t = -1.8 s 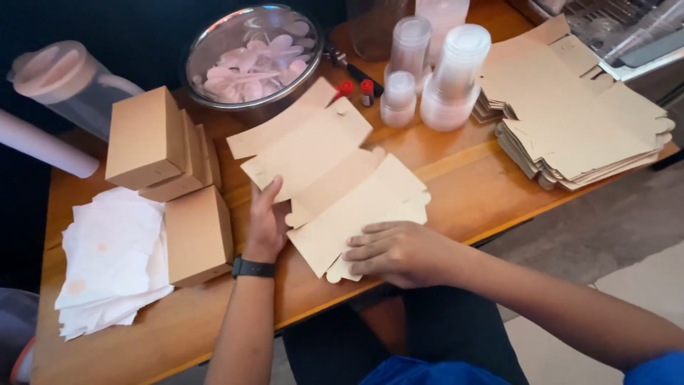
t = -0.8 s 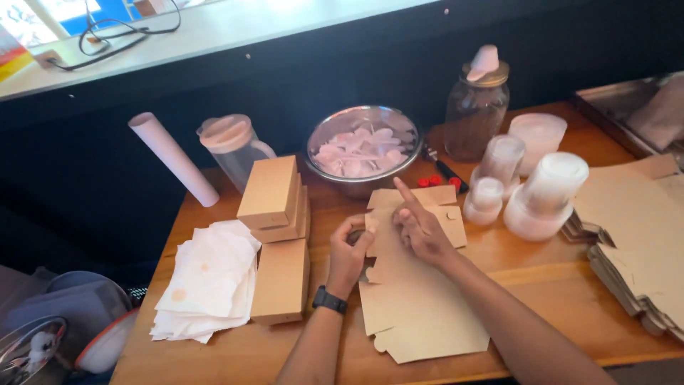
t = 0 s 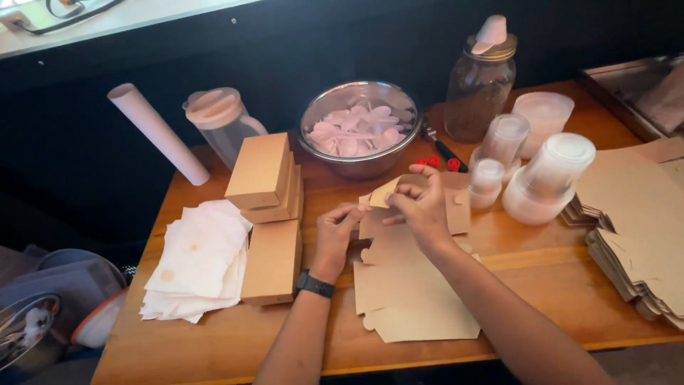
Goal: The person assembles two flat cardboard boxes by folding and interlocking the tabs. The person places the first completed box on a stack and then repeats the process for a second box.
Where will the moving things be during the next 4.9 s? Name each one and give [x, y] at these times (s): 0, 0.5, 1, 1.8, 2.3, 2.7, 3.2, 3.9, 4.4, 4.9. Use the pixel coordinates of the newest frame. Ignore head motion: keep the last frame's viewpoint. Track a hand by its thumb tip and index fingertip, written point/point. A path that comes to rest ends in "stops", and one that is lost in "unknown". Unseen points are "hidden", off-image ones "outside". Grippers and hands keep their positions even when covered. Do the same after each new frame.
right hand: [390, 195]/[415, 167] [382, 208]/[401, 177] [380, 213]/[402, 178] [380, 211]/[398, 178] [381, 208]/[399, 181] [377, 210]/[383, 200] [377, 212]/[380, 203] [378, 212]/[377, 206] stops

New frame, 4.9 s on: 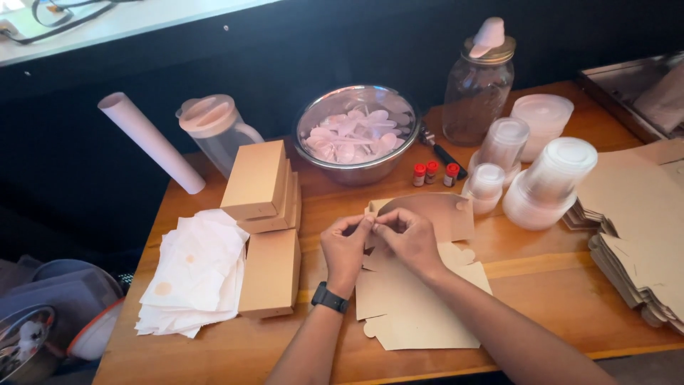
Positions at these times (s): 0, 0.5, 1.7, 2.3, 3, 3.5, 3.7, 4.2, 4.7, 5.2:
brown cardboard folding box: [417, 273] [414, 276] [408, 282] [403, 248] [412, 214] [397, 185] [385, 190] [365, 167] [378, 188] [396, 194]
left hand: [373, 218]/[369, 213] [369, 219]/[372, 217] [358, 216]/[367, 199] [337, 214]/[363, 169] [382, 185]/[383, 188] [369, 158]/[361, 148] [363, 154]/[365, 148] [390, 176]/[378, 165] [371, 169]/[370, 163] [400, 163]/[396, 159]
right hand: [377, 224]/[376, 219] [380, 222]/[381, 218] [372, 232]/[377, 235] [340, 293]/[342, 287] [417, 158]/[426, 160] [427, 159]/[437, 170] [404, 179]/[419, 184] [409, 183]/[415, 154] [408, 187]/[401, 159] [415, 163]/[441, 125]

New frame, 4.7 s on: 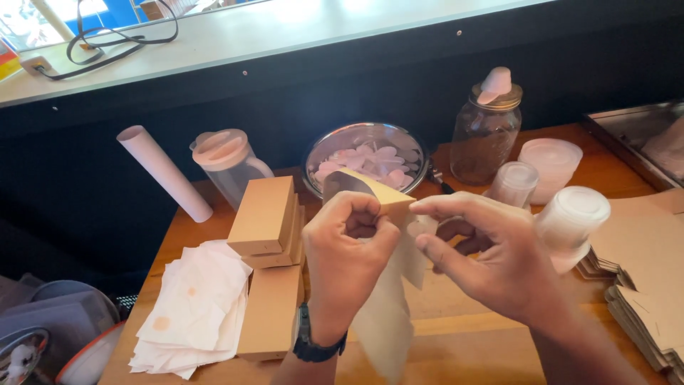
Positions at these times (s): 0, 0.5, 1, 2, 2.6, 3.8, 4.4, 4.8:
brown cardboard folding box: [390, 241] [408, 248] [403, 247] [399, 254] [381, 230] [420, 270] [382, 230] [382, 229]
left hand: [383, 220]/[382, 215] [413, 217]/[409, 212] [419, 220]/[418, 216] [422, 233]/[419, 218] [405, 244]/[412, 244] [445, 232]/[407, 189] [415, 227]/[349, 233] [413, 221]/[397, 225]
right hand: [421, 241]/[414, 212] [427, 217]/[455, 180] [430, 213]/[452, 181] [432, 229]/[449, 193] [434, 254]/[447, 225] [433, 224]/[455, 213] [431, 227]/[426, 224] [428, 220]/[423, 217]

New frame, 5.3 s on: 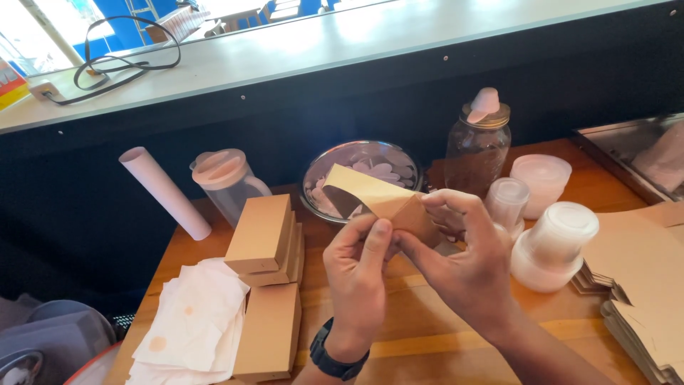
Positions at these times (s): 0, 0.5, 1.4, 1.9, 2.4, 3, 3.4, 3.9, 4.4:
brown cardboard folding box: [390, 209] [390, 248] [443, 222] [388, 178] [337, 196] [363, 184] [377, 198] [372, 194] [370, 199]
left hand: [385, 224]/[395, 220] [357, 210]/[350, 196] [400, 250]/[406, 228] [424, 242]/[436, 224] [421, 240]/[425, 216] [419, 234]/[420, 225] [409, 229]/[406, 222] [397, 222]/[392, 209] [398, 221]/[391, 213]
right hand: [394, 236]/[429, 203] [442, 229]/[418, 228] [452, 221]/[443, 220] [444, 233]/[413, 221] [422, 229]/[433, 194] [433, 217]/[451, 189] [430, 209]/[449, 193] [417, 212]/[453, 189] [421, 213]/[445, 179]

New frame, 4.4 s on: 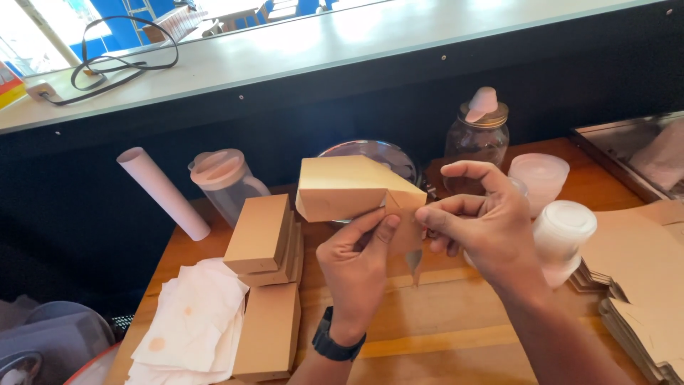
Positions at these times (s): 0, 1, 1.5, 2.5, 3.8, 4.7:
brown cardboard folding box: [369, 198] [364, 190] [346, 211] [346, 218] [353, 225] [332, 232]
left hand: [396, 220]/[390, 211] [379, 217]/[355, 216] [376, 214]/[347, 187] [382, 223]/[327, 190] [403, 226]/[397, 210] [396, 235]/[377, 198]
right hand: [420, 212]/[444, 177] [410, 274]/[413, 260] [415, 219]/[432, 229] [414, 222]/[419, 222] [417, 224]/[422, 208] [397, 251]/[410, 184]

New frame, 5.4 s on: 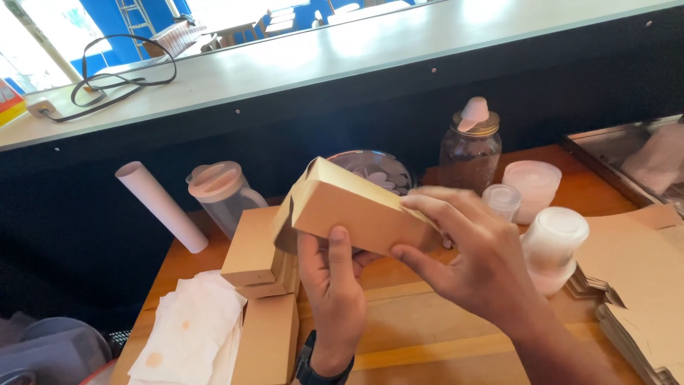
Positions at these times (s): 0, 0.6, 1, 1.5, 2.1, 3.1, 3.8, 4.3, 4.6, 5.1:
brown cardboard folding box: [353, 214] [332, 211] [333, 211] [335, 189] [360, 209] [419, 233] [406, 256] [381, 226] [353, 225] [354, 235]
left hand: [341, 232]/[323, 202] [384, 241]/[344, 194] [365, 232]/[332, 196] [350, 227]/[345, 218] [340, 225]/[351, 204] [388, 239]/[394, 223] [384, 237]/[386, 227] [374, 234]/[365, 228] [404, 249]/[394, 246] [412, 255]/[399, 247]
right hand: [395, 246]/[402, 209] [396, 248]/[399, 216] [392, 256]/[405, 205] [394, 249]/[395, 236] [391, 263]/[387, 258] [410, 232]/[399, 215] [421, 240]/[411, 236] [402, 241]/[412, 237] [411, 236]/[416, 219] [416, 246]/[414, 231]

